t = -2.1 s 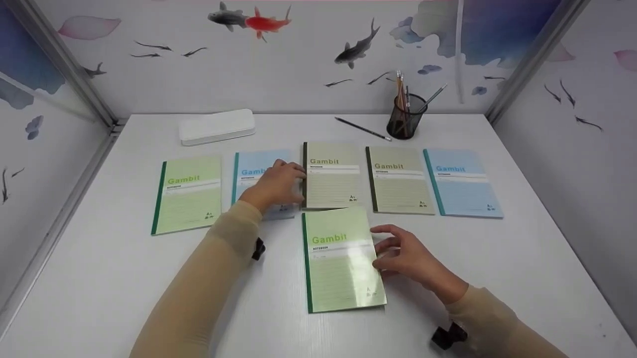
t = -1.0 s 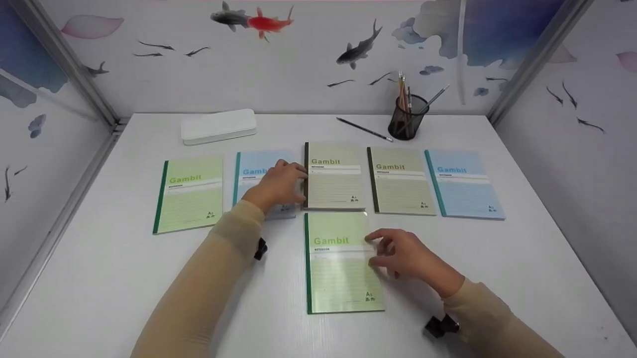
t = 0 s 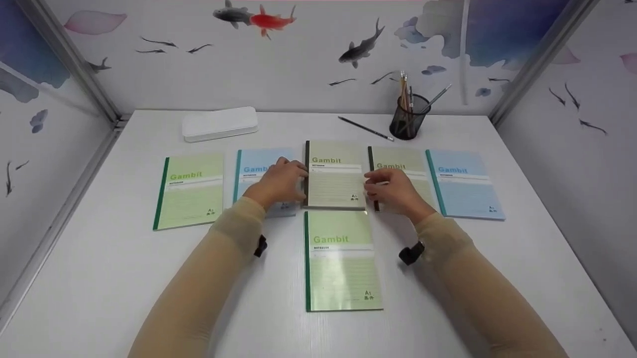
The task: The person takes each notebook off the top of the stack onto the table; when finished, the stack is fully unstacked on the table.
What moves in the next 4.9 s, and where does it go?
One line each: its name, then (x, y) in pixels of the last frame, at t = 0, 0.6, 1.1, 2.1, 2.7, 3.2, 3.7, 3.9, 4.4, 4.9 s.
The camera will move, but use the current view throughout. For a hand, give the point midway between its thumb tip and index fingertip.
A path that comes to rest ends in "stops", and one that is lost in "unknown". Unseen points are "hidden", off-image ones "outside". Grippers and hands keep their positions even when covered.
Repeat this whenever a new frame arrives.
beige Gambit notebook: (334, 173) (334, 173) (335, 173) (340, 175) (344, 178) (352, 185) (376, 198) (384, 204) (406, 229) (423, 251)
right hand: (368, 184) (363, 173) (362, 174) (372, 169) (376, 173) (385, 180) (408, 195) (415, 200) (436, 222) (453, 241)

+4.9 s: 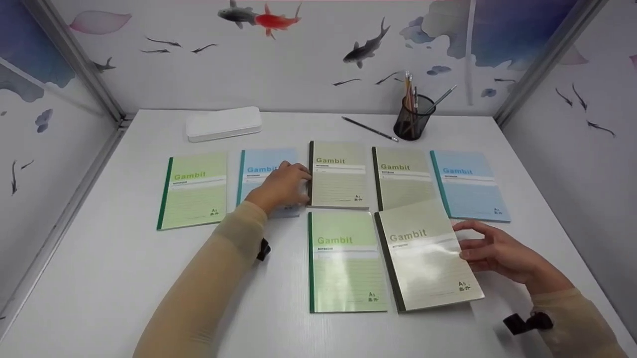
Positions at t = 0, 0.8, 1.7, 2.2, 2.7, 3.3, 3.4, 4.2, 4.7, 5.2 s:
beige Gambit notebook: (428, 253) (426, 266) stops
right hand: (459, 243) (459, 261) (459, 265) (425, 233) (384, 207) (364, 187) stops

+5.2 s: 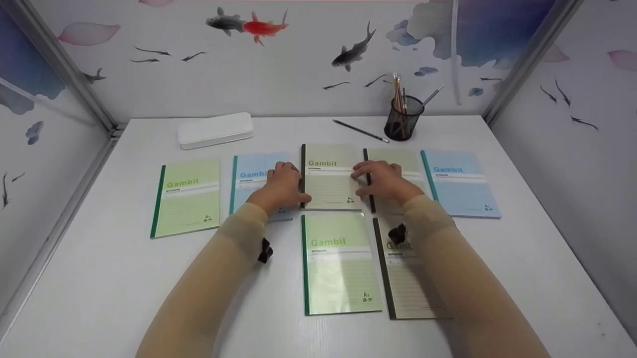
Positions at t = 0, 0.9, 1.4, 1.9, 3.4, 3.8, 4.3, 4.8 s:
beige Gambit notebook: (331, 176) (333, 173) (332, 172) (324, 171) (257, 240) (260, 255) (262, 271) (260, 274)
left hand: (311, 190) (311, 175) (311, 174) (302, 172) (229, 247) (233, 262) (233, 277) (234, 275)

